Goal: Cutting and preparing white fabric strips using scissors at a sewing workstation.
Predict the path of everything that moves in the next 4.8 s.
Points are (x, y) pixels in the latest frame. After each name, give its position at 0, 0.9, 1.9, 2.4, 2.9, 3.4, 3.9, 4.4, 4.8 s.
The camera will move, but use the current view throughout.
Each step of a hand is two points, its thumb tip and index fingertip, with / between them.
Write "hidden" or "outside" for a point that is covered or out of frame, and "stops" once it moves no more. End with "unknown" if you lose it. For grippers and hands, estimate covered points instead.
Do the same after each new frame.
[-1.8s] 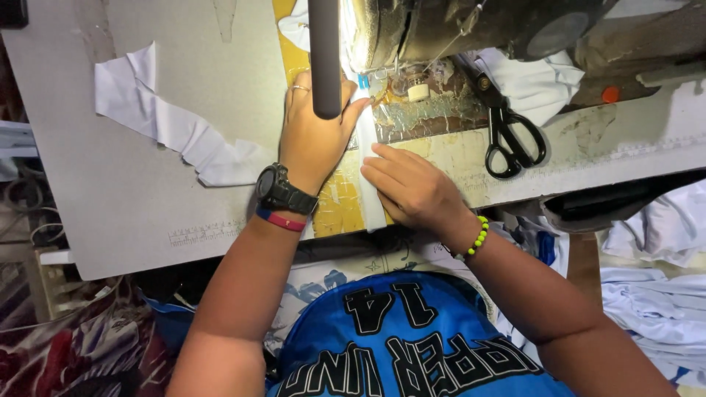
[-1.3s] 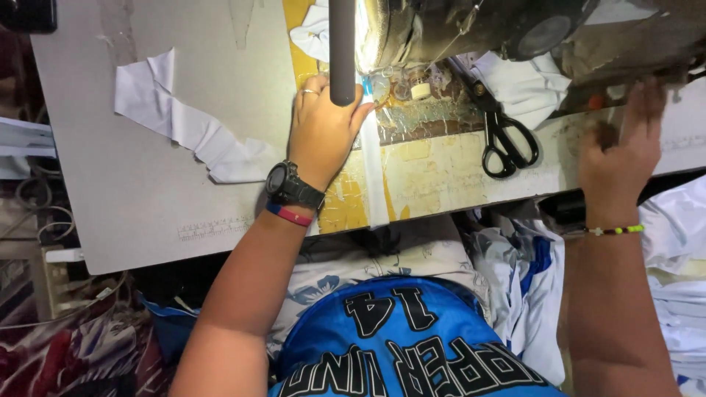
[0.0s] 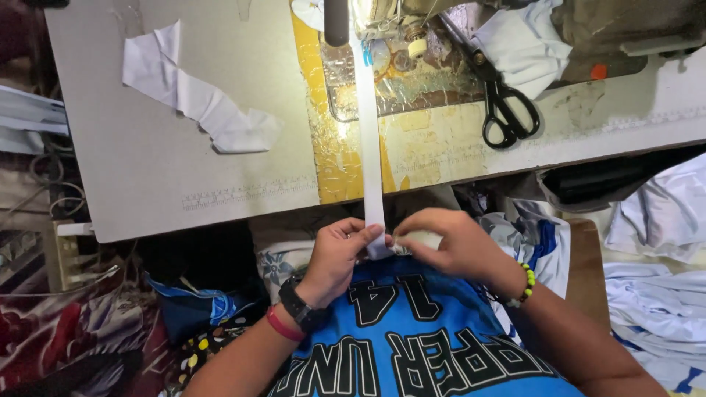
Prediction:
white fabric strip: (371, 160) (371, 152) (366, 158) (369, 155) (366, 153) (362, 157) (368, 153) (368, 152) (366, 144)
left hand: (380, 226)/(382, 229) (378, 230)/(378, 216) (365, 207)/(372, 208) (376, 220)/(382, 222) (370, 215)/(370, 209) (362, 206)/(368, 206) (370, 201)/(384, 207) (369, 206)/(379, 206) (363, 196)/(372, 196)
right hand: (401, 245)/(395, 235) (370, 192)/(361, 185) (378, 119)/(370, 105) (381, 194)/(369, 183) (367, 166)/(359, 163) (362, 114)/(356, 111) (385, 162)/(376, 148) (370, 176)/(360, 171) (366, 132)/(357, 130)

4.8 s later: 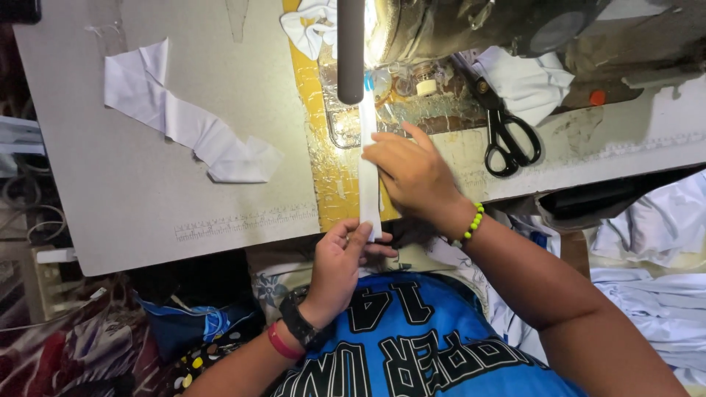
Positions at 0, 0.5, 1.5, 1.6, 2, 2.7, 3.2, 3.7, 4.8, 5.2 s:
white fabric strip: (370, 171) (368, 141) (372, 147) (369, 154) (368, 148) (365, 112) (364, 101) (368, 92) (301, 36) (301, 36)
white fabric strip: (185, 122) (185, 122) (185, 122) (185, 122) (185, 122) (185, 122) (185, 122) (185, 122) (270, 184) (297, 228)
left hand: (367, 225)/(375, 222) (367, 190)/(376, 196) (371, 180)/(374, 186) (366, 156)/(358, 144) (381, 159)/(363, 129) (358, 142)/(365, 129) (361, 140)/(366, 131) (358, 110)/(353, 111) (355, 255)/(347, 252) (429, 350)/(409, 328)
right hand: (369, 159)/(361, 156) (381, 146)/(374, 138) (384, 208)/(380, 210) (378, 220)/(372, 219) (376, 223)/(368, 219) (369, 146)/(367, 142) (368, 140)/(369, 124) (606, 87)/(642, 67) (351, 276)/(347, 240) (428, 334)/(418, 326)

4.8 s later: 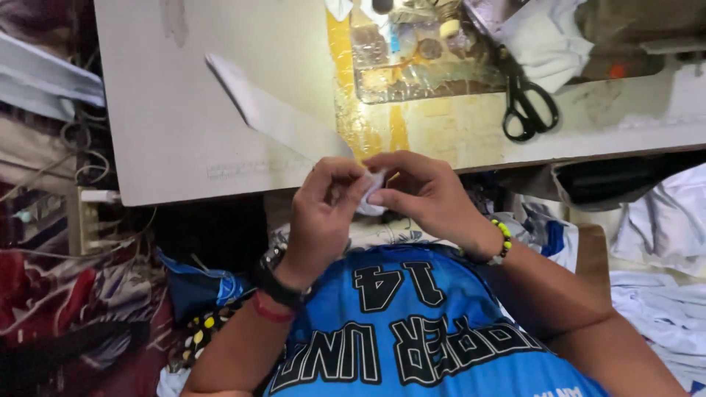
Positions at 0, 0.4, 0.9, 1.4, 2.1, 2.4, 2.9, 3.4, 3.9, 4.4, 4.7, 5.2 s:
white fabric strip: (298, 130) (322, 155) (375, 160) (397, 180) (386, 148) (393, 161) (386, 155) (389, 135) (391, 132) (393, 134) stops
left hand: (373, 179)/(366, 176) (436, 235)/(420, 210) (396, 95)/(382, 104) (412, 129)/(407, 130) (393, 107)/(391, 95) (412, 118)/(412, 109) (393, 98)/(400, 91) (386, 81)/(391, 79) (385, 60)/(384, 63) (395, 66)/(383, 52) (395, 68)/(381, 49) (399, 64)/(387, 47)
right hand: (368, 201)/(366, 168) (437, 220)/(429, 213) (371, 245)/(386, 237) (381, 230)/(396, 201) (388, 166)/(391, 162) (383, 180)/(400, 184) (385, 185)/(392, 190) (392, 172)/(401, 140) (403, 126)/(391, 120) (401, 116)/(390, 110) (481, 86)/(487, 70) (506, 153)/(508, 156)

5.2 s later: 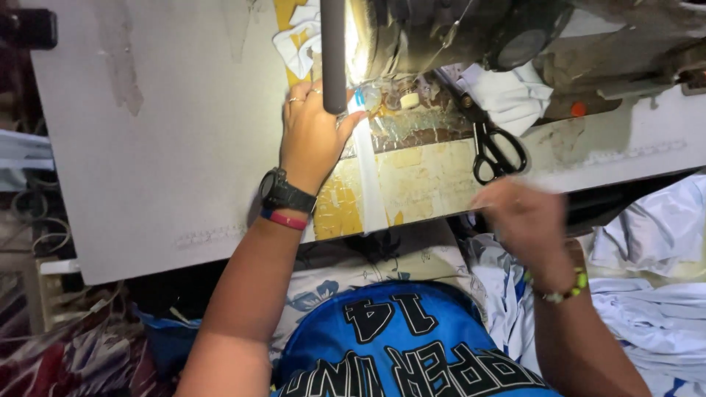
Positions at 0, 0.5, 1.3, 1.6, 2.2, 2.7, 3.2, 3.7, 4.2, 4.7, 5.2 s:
white fabric strip: (368, 176) (364, 189) (365, 197) (361, 192) (361, 194) (359, 189) (364, 187) (361, 187) (355, 194) (359, 188) (361, 180)
left hand: (363, 115)/(349, 98) (362, 244)/(358, 251) (379, 260)/(380, 265) (376, 267)/(376, 265) (361, 250)/(363, 236) (359, 232)/(369, 230) (374, 252)/(378, 253) (366, 250)/(371, 241) (350, 236)/(350, 230) (362, 236)/(366, 237) (369, 238)/(373, 237)
right hand: (477, 202)/(479, 205) (376, 301)/(381, 295) (379, 234)/(368, 225) (370, 247)/(356, 235) (359, 181)/(353, 179) (359, 138)/(347, 132) (380, 228)/(366, 217) (364, 215)/(354, 208) (363, 159)/(354, 162) (383, 175)/(377, 165) (360, 241)/(357, 216)

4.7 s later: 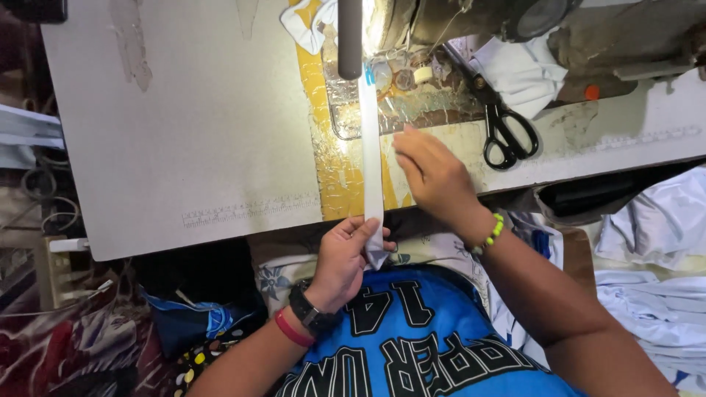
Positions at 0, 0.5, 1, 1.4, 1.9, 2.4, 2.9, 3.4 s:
white fabric strip: (372, 171) (374, 156) (367, 155) (371, 134) (382, 134) (386, 139) (376, 143) (373, 118)
left hand: (373, 220)/(377, 221) (381, 222)/(384, 221) (370, 205)/(374, 202) (365, 164)/(375, 173) (382, 174)/(387, 184) (375, 168)/(377, 186) (373, 131)/(366, 108) (376, 139)/(367, 120)
right hand: (398, 157)/(392, 147) (373, 223)/(370, 198) (370, 153)/(366, 149) (377, 119)/(369, 112) (401, 177)/(399, 167) (392, 184)/(387, 172) (376, 202)/(371, 200) (376, 182)/(371, 178)

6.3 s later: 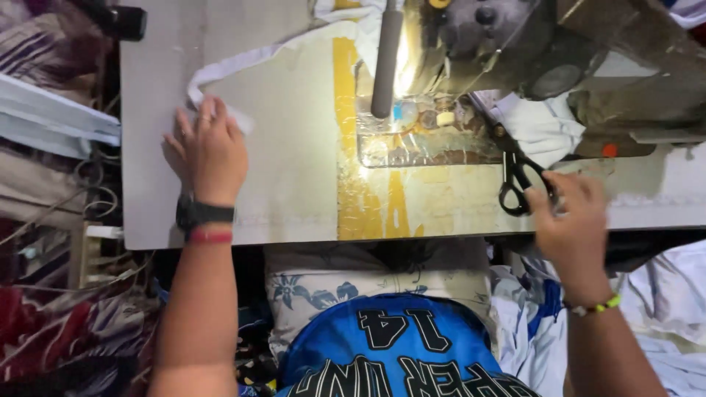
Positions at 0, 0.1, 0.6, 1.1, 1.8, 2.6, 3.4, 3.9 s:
black-handled scissors: (513, 157) (512, 155) (397, 259) (329, 240) (383, 286) (519, 309) (381, 298) (466, 279)
white fabric strip: (237, 63) (244, 84) (257, 102) (258, 95) (350, 196) (371, 289) (328, 294) (365, 284)
white fabric strip: (359, 22) (359, 22) (359, 22) (359, 22) (359, 22) (325, 162) (317, 194) (286, 193)
left hand: (231, 120)/(220, 99) (240, 145)/(235, 132) (241, 167)/(241, 170) (255, 179)/(252, 181) (340, 257)/(372, 272) (274, 255)/(273, 245) (283, 299)/(285, 250) (202, 269)/(193, 260)
right hand: (546, 185)/(558, 176) (516, 194)/(532, 169) (413, 288)/(419, 309) (337, 276)/(352, 279) (380, 333)/(385, 332) (533, 336)/(527, 323) (401, 325)/(419, 312) (447, 284)/(464, 283)

